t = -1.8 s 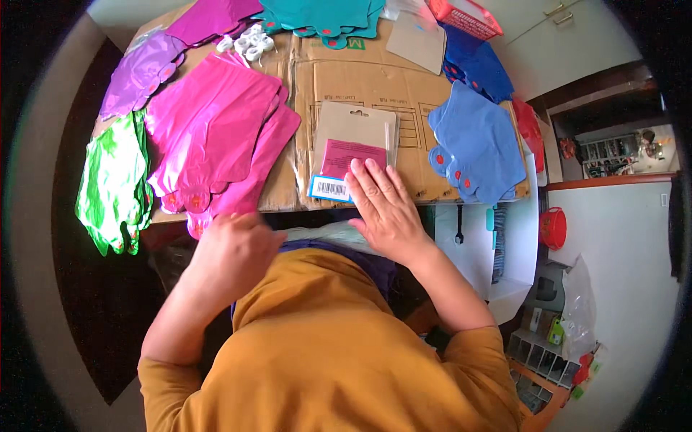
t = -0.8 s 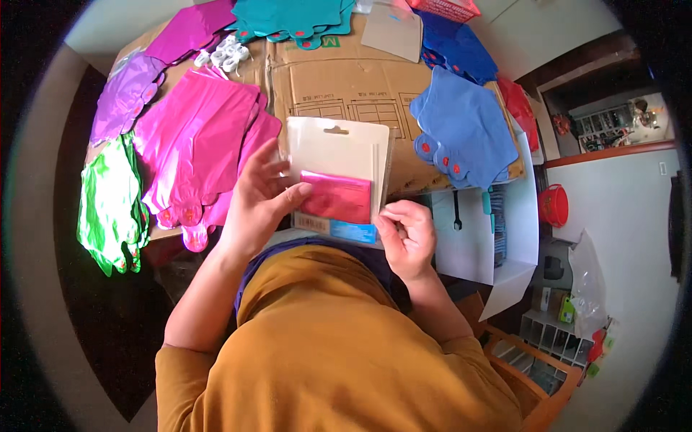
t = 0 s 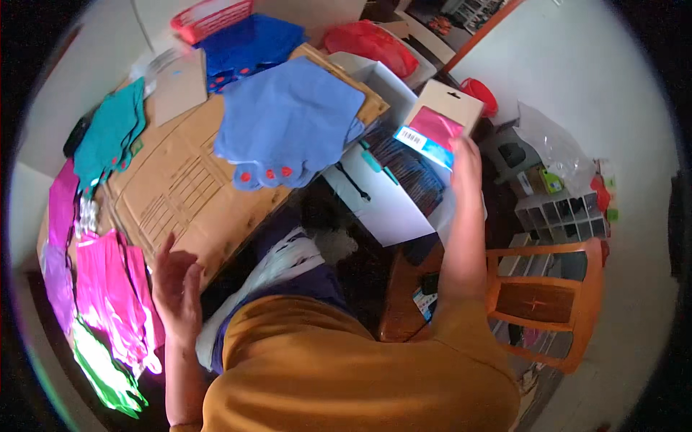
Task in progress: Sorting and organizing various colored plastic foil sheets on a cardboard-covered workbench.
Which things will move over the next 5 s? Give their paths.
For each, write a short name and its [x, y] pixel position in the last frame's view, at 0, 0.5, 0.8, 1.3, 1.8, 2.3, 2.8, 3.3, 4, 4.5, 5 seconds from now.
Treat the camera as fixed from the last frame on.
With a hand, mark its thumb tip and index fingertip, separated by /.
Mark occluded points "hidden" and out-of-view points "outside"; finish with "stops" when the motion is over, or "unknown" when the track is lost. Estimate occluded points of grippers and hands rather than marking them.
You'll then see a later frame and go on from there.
pink star-shaped foil sheet: [108, 292] [108, 292] [108, 292] [108, 292] [107, 300] [108, 287] [109, 272] [72, 120] [168, 210] [181, 223] [181, 223]
brown backing card with blue barcode flap: [180, 86] [180, 86] [180, 86] [180, 86] [180, 86] [180, 86] [180, 86] [180, 86] [180, 86] [180, 86] [186, 100]
left hand: [196, 266]/[172, 233] [194, 279]/[182, 257] [195, 278]/[177, 256] [144, 356]/[134, 349] [147, 361]/[139, 350] [115, 338]/[102, 333] [140, 337]/[114, 326] [137, 342]/[107, 327] [163, 269]/[151, 246] [156, 143]/[151, 133] [170, 93]/[154, 99]
right hand: [447, 135]/[442, 131] [342, 94]/[345, 94] [349, 93]/[352, 92] [375, 120]/[375, 106] [145, 337]/[138, 333] [128, 322]/[127, 319] [88, 273]/[87, 259] [78, 169]/[66, 167] [176, 214]/[162, 201] [173, 77]/[176, 71] [186, 71]/[192, 71]

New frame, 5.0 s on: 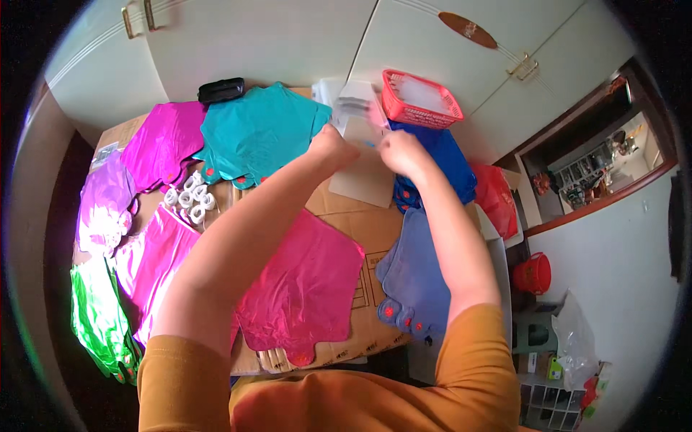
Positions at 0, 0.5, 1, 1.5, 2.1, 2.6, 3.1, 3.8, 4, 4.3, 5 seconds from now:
brown backing card with blue barcode flap: [364, 173] [371, 170] [348, 254] [380, 355] [339, 308] [348, 340] [325, 321] [324, 306] [324, 305] [325, 304] [323, 312]
left hand: [355, 152]/[333, 135] [362, 153]/[359, 159] [313, 223]/[330, 219] [339, 365]/[354, 339] [306, 307]/[303, 288] [313, 341]/[331, 330] [307, 312]/[316, 303] [287, 293]/[326, 300] [285, 293]/[322, 301] [284, 291]/[324, 302] [305, 313]/[323, 311]
right hand: [382, 145]/[384, 146] [393, 152]/[390, 155] [400, 208]/[386, 188] [437, 335]/[430, 314] [372, 298]/[379, 276] [374, 295]/[360, 261] [351, 355]/[348, 341] [363, 317]/[358, 318] [362, 314]/[357, 316] [364, 315]/[357, 316] [358, 348]/[351, 332]

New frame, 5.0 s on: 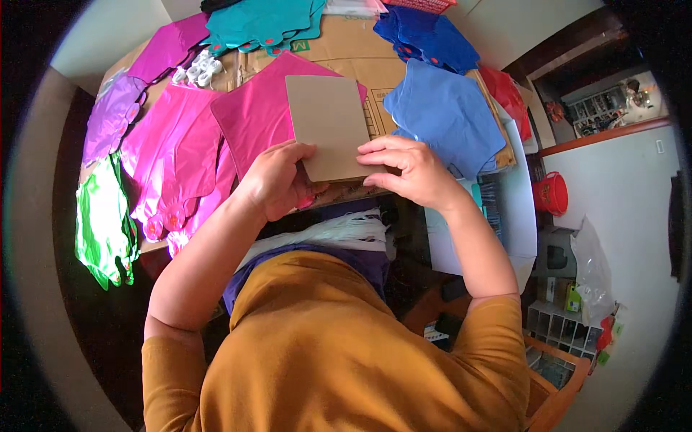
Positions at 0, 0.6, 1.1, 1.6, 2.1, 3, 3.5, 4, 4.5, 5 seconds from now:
brown backing card with blue barcode flap: [329, 125] [325, 120] [324, 126] [326, 128] [330, 131] [327, 97] [346, 123] [348, 128] [331, 119] [325, 123]
left hand: [310, 143]/[331, 145] [299, 167]/[292, 165] [300, 191]/[307, 168] [300, 187]/[305, 168] [301, 187]/[305, 170] [310, 138]/[318, 130] [308, 150]/[308, 131] [310, 150]/[312, 146] [300, 132]/[308, 135] [305, 141]/[314, 148]
right hand: [371, 182]/[362, 160] [370, 166]/[367, 158] [365, 173]/[358, 162] [364, 170]/[361, 164] [366, 175]/[361, 168] [336, 180]/[353, 130] [395, 102]/[400, 94] [387, 97]/[392, 85] [357, 126]/[357, 64] [361, 167]/[359, 159]

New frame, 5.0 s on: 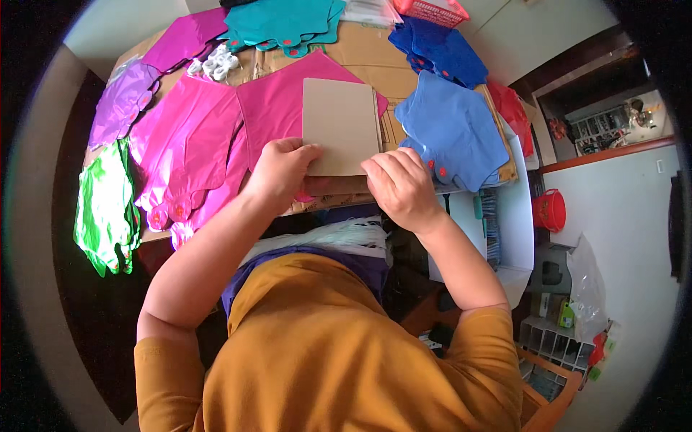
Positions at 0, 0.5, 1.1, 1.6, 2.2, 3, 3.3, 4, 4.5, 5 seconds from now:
brown backing card with blue barcode flap: [341, 126] [345, 128] [346, 125] [344, 125] [347, 124] [413, 70] [447, 6] [391, 36] [396, 41] [396, 41]
brown backing card with blue barcode flap: [344, 185] [344, 185] [344, 185] [344, 185] [344, 185] [344, 185] [344, 185] [344, 185] [344, 138] [355, 127]
left hand: [320, 142]/[327, 151] [319, 181]/[322, 169] [324, 158]/[318, 149] [326, 158]/[315, 140] [325, 158]/[315, 138] [314, 184]/[315, 151] [314, 201]/[319, 178] [314, 202]/[318, 173] [297, 155]/[297, 140] [342, 142]/[334, 130]
right hand: [372, 172]/[371, 164] [375, 172]/[376, 170] [370, 163]/[372, 156] [369, 166]/[377, 146] [370, 163]/[379, 148] [455, 98]/[451, 91] [472, 31]/[475, 32] [408, 76]/[417, 52] [381, 186]/[384, 159] [382, 186]/[384, 160]

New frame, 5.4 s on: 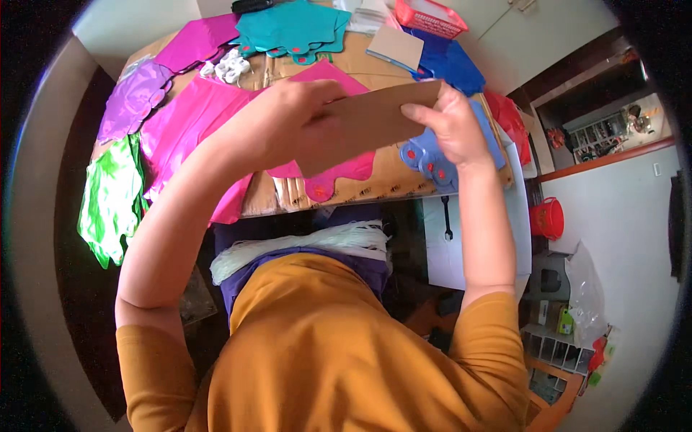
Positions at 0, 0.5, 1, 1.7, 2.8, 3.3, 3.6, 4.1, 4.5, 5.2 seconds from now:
brown backing card with blue barcode flap: [365, 124] [345, 137] [353, 152] [349, 149] [346, 150] [347, 152] [346, 147] [346, 149] [347, 145] [398, 32]
brown backing card with blue barcode flap: hidden hidden hidden hidden hidden hidden [347, 199] [347, 199] [347, 199] [353, 155]
left hand: [332, 126]/[338, 102] [318, 148]/[315, 137] [328, 157]/[333, 161] [321, 176]/[301, 159] [321, 195]/[316, 182] [323, 197]/[320, 185] [325, 188]/[314, 181] [325, 181]/[307, 172] [325, 182]/[306, 173] [326, 215]/[335, 188]
right hand: [403, 108]/[401, 79] [380, 130]/[379, 102] [368, 109]/[368, 76] [379, 191]/[375, 183] [374, 199]/[377, 186] [374, 194]/[376, 192] [371, 187]/[379, 181] [368, 187]/[384, 179] [368, 189]/[381, 180] [415, 45]/[422, 40]

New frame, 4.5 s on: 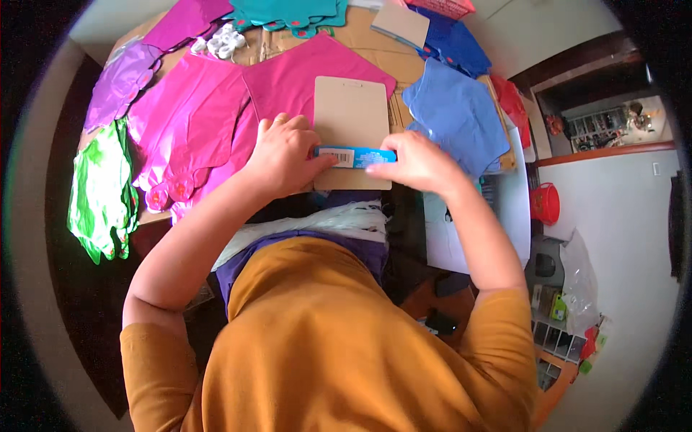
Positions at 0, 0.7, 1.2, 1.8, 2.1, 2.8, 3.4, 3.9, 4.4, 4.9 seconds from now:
brown backing card with blue barcode flap: [353, 123] [408, 9] [401, 28] [401, 28] [401, 28] [401, 28] [401, 28] [401, 28] [401, 28] hidden
brown backing card with blue barcode flap: [353, 180] [359, 134] [357, 137] [361, 130] [359, 131] [358, 123] [358, 122] [379, 112] outside [401, 25]
left hand: [329, 162]/[308, 153] [330, 198]/[340, 168] [322, 196]/[331, 169] [333, 184]/[338, 163] [335, 184]/[325, 180] [336, 158]/[321, 153] [337, 161]/[317, 158] [355, 149]/[339, 121] [308, 171]/[305, 149] [306, 169]/[305, 147]
right hand: [374, 170]/[387, 161] [425, 23]/[432, 19] [419, 107]/[421, 84] [396, 181]/[396, 169] [393, 182]/[391, 171] [385, 163]/[392, 159] [381, 163]/[392, 140] [411, 148]/[414, 147] [444, 6]/[448, 3] [404, 51]/[410, 44]

